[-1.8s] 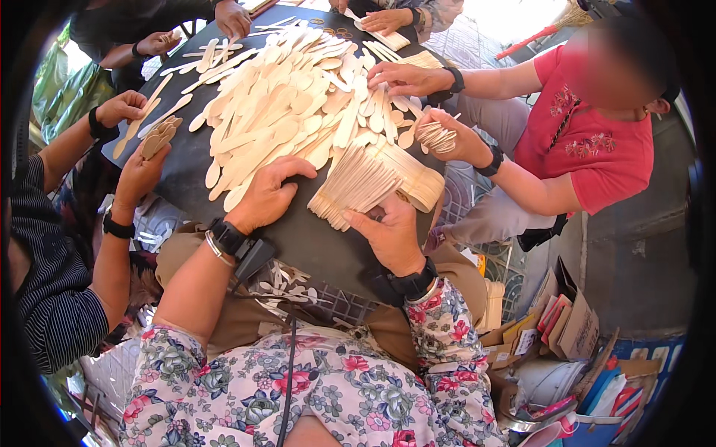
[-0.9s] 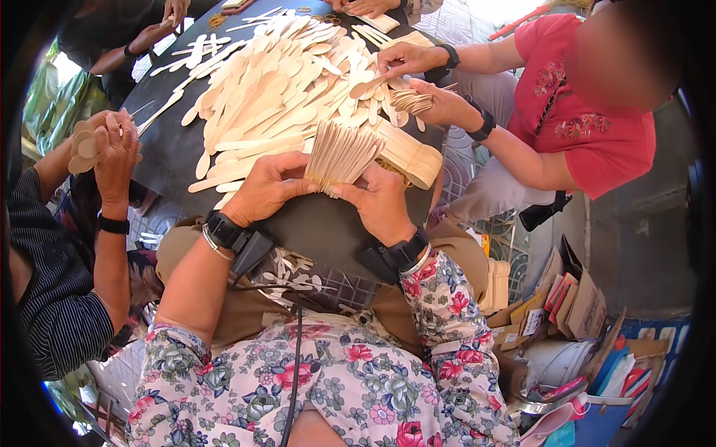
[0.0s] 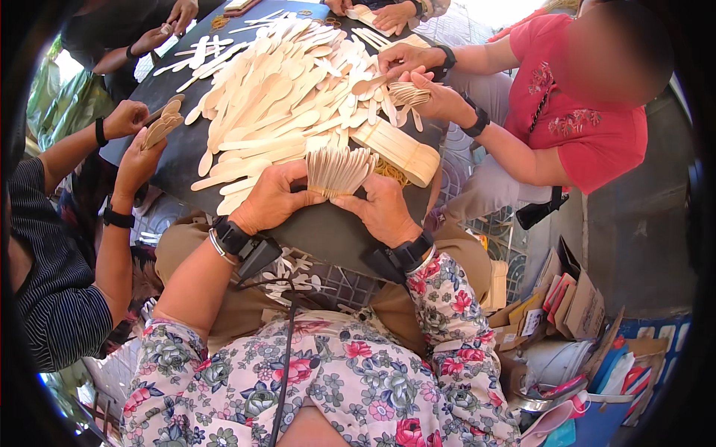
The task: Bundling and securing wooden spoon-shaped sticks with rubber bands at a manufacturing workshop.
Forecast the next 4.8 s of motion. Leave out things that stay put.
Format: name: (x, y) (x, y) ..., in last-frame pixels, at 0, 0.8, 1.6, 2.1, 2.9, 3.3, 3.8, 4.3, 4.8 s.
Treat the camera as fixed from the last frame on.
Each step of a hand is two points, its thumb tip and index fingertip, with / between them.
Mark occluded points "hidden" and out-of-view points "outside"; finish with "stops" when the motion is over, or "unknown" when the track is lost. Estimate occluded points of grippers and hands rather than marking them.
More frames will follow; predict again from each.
rubber-banded bundle of wooden spoons: (337, 175) (346, 177) (325, 182) (314, 188) (306, 182) (311, 180) (315, 183) stops
left hand: (325, 204)/(333, 182) (330, 203)/(334, 184) (334, 197)/(339, 173) (339, 203)/(340, 173) (328, 194)/(333, 165) (321, 186)/(327, 163) (306, 185)/(316, 157) (311, 181)/(318, 160) (319, 195)/(325, 170)
right hand: (339, 200)/(340, 177) (337, 201)/(337, 180) (329, 211)/(333, 191) (322, 218)/(325, 197) (314, 218)/(312, 196) (313, 215)/(308, 194) (317, 214)/(311, 191) (322, 204)/(321, 181) (335, 196)/(339, 177)

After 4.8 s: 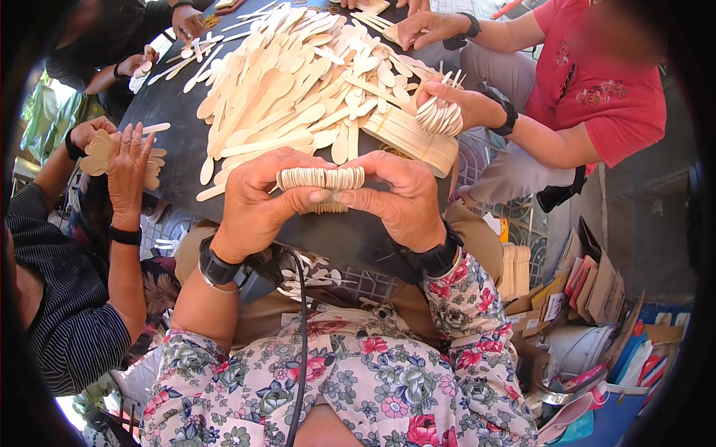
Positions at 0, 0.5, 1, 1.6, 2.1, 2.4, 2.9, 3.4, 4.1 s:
rubber-banded bundle of wooden spoons: (321, 183) (321, 182) (344, 177) (352, 176) (349, 170) (348, 169) (341, 174) (345, 158) (320, 188)
left hand: (324, 198)/(328, 170) (316, 201)/(320, 180) (331, 199)/(331, 178) (332, 193)/(331, 173) (347, 201)/(350, 180) (344, 199)/(349, 178) (337, 206)/(338, 175) (338, 195)/(342, 177) (319, 177)/(321, 162)
right hand: (340, 198)/(344, 177) (335, 205)/(343, 182) (349, 197)/(348, 177) (353, 199)/(353, 177) (358, 198)/(353, 178) (356, 200)/(350, 177) (352, 196)/(349, 176) (359, 192)/(358, 179) (344, 223)/(338, 200)

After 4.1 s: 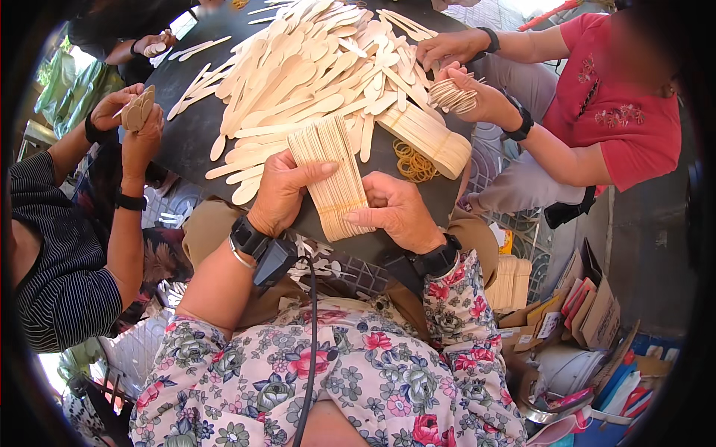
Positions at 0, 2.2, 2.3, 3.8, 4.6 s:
rubber-banded bundle of wooden spoons: (331, 179) (353, 171) (356, 171) (348, 186) (367, 176)
left hand: (331, 168)/(335, 152) (305, 140)/(317, 143) (305, 141)/(316, 143) (342, 171)/(356, 170) (355, 209)/(361, 183)
right hand: (352, 217)/(349, 193) (385, 172)/(388, 152) (389, 170)/(392, 150) (378, 186)/(382, 158) (372, 204)/(374, 186)

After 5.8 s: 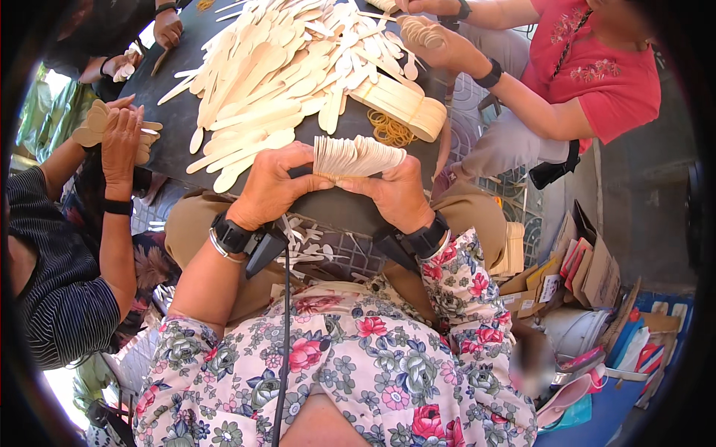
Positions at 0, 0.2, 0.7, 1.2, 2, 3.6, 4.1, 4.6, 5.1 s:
rubber-banded bundle of wooden spoons: (354, 159) (346, 156) (339, 153) (331, 153) (334, 184) (340, 177) (338, 175) stops
left hand: (330, 187)/(333, 162) (328, 188)/(332, 166) (340, 164)/(340, 137) (343, 167)/(347, 141) (335, 204)/(330, 153) unknown
right hand: (344, 184)/(343, 159) (344, 184)/(343, 162) (338, 185)/(341, 163) (333, 185)/(337, 166) (369, 179)/(371, 168) (362, 185)/(373, 168) (354, 192)/(372, 163) (358, 198)/(373, 158) (359, 214)/(374, 164)

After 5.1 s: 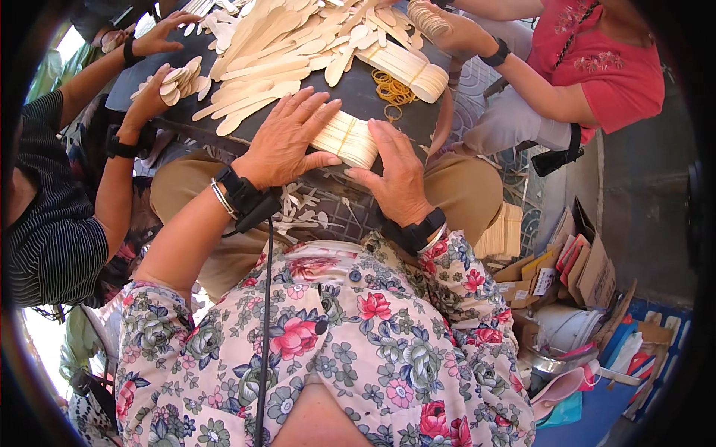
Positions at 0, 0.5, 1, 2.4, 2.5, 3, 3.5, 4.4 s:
rubber-banded bundle of wooden spoons: (333, 134) (343, 135) (341, 137) (333, 134) (334, 135) (329, 129) (330, 129) (359, 115)
left hand: (337, 160)/(336, 102) (330, 166)/(359, 121) (338, 171)/(362, 122) (340, 163)/(342, 99) (341, 163)/(342, 100) (326, 154)/(329, 105) (331, 153)/(329, 107) (358, 143)/(357, 93)
right hand: (358, 174)/(376, 123) (357, 175)/(378, 121) (357, 176)/(376, 123) (334, 160)/(362, 112) (335, 162)/(361, 114) (348, 159)/(363, 116) (350, 158)/(363, 116) (379, 154)/(392, 107)

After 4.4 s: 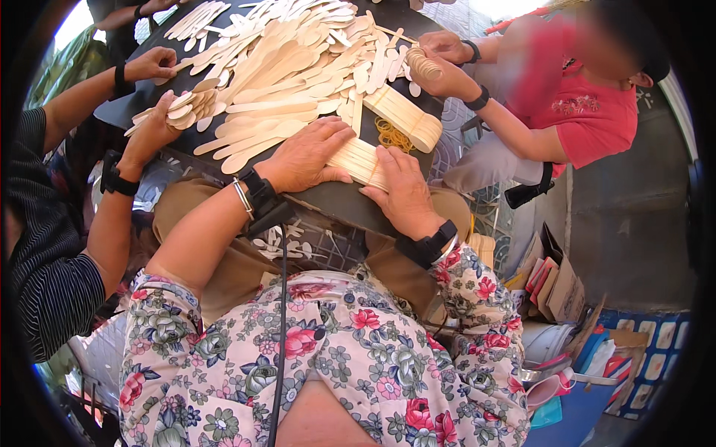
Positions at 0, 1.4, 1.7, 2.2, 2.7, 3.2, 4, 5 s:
single wooden spoon: hidden (255, 67) (242, 65) (204, 66) (261, 94) (279, 109) (283, 108) (275, 97)
handful of loose wooden spoons: hidden hidden hidden hidden hidden (313, 76) (313, 82) (311, 53)
left hand: (351, 182)/(352, 134) (268, 67)/(284, 78) (252, 68)/(266, 76) (213, 59)/(229, 67) (269, 84)/(280, 91) (285, 106)/(297, 112) (289, 104)/(301, 113) (284, 95)/(295, 102)
right hand: (368, 192)/(383, 150) (332, 102)/(342, 99) (292, 147)/(299, 137) (295, 135)/(296, 127) (319, 107)/(323, 100) (326, 51)/(309, 45) (328, 72)/(331, 67) (345, 72)/(344, 69)

